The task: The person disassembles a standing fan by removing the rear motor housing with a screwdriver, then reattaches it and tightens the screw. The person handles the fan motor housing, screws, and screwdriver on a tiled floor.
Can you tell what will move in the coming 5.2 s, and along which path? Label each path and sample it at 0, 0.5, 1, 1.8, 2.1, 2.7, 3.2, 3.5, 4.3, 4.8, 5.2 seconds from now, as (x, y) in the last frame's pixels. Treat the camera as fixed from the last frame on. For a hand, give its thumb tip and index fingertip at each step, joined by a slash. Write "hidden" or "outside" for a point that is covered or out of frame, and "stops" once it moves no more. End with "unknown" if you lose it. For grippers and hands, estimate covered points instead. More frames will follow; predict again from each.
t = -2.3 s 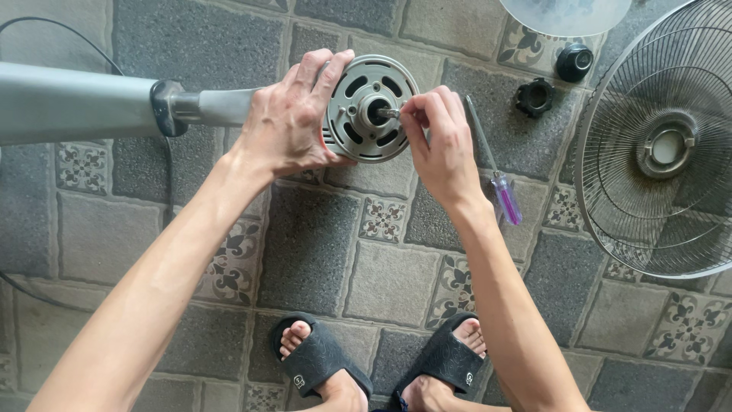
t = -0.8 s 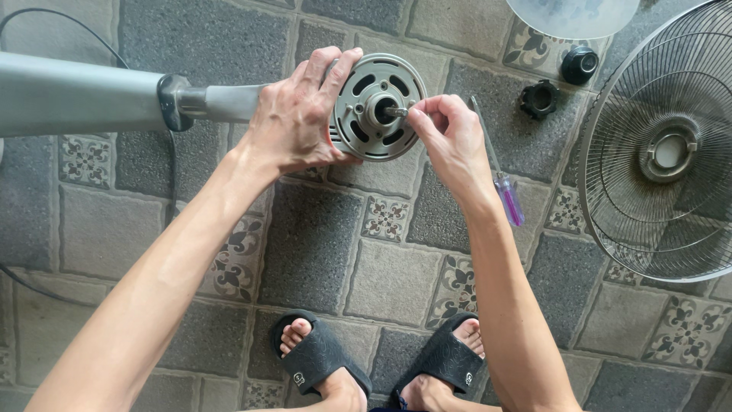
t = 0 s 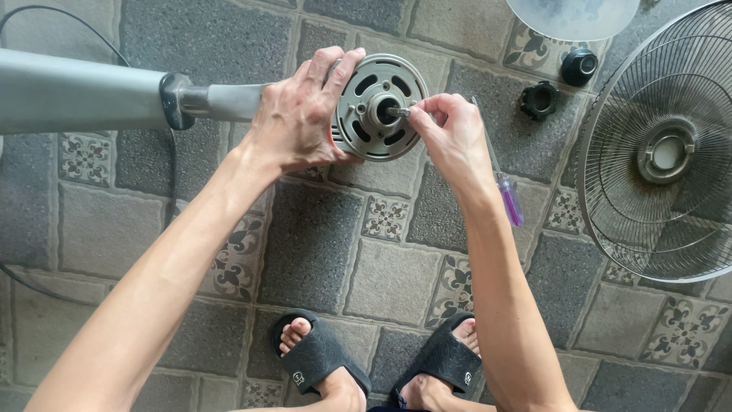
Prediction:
purple-handled screwdriver: (501, 174) (501, 174) (501, 174) (501, 174) (501, 174) (498, 172) (543, 173) (576, 181) (543, 183) (539, 182) (536, 174)
right hand: (411, 111)/(417, 115) (411, 111)/(415, 117) (413, 113)/(419, 116) (411, 111)/(423, 115) (412, 110)/(422, 116) (492, 186)/(524, 169) (589, 190)/(592, 190) (667, 217)/(661, 210) (622, 209)/(625, 198) (617, 199)/(619, 192) (600, 188)/(622, 178)

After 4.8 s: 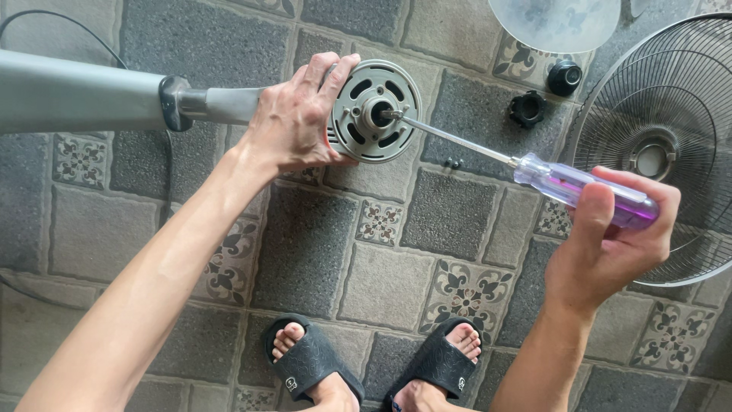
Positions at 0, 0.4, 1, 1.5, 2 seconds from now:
right hand: (598, 187)/(600, 184) (582, 176)/(602, 169) (599, 183)/(612, 183) (594, 179)/(605, 179) (592, 178)/(605, 172)

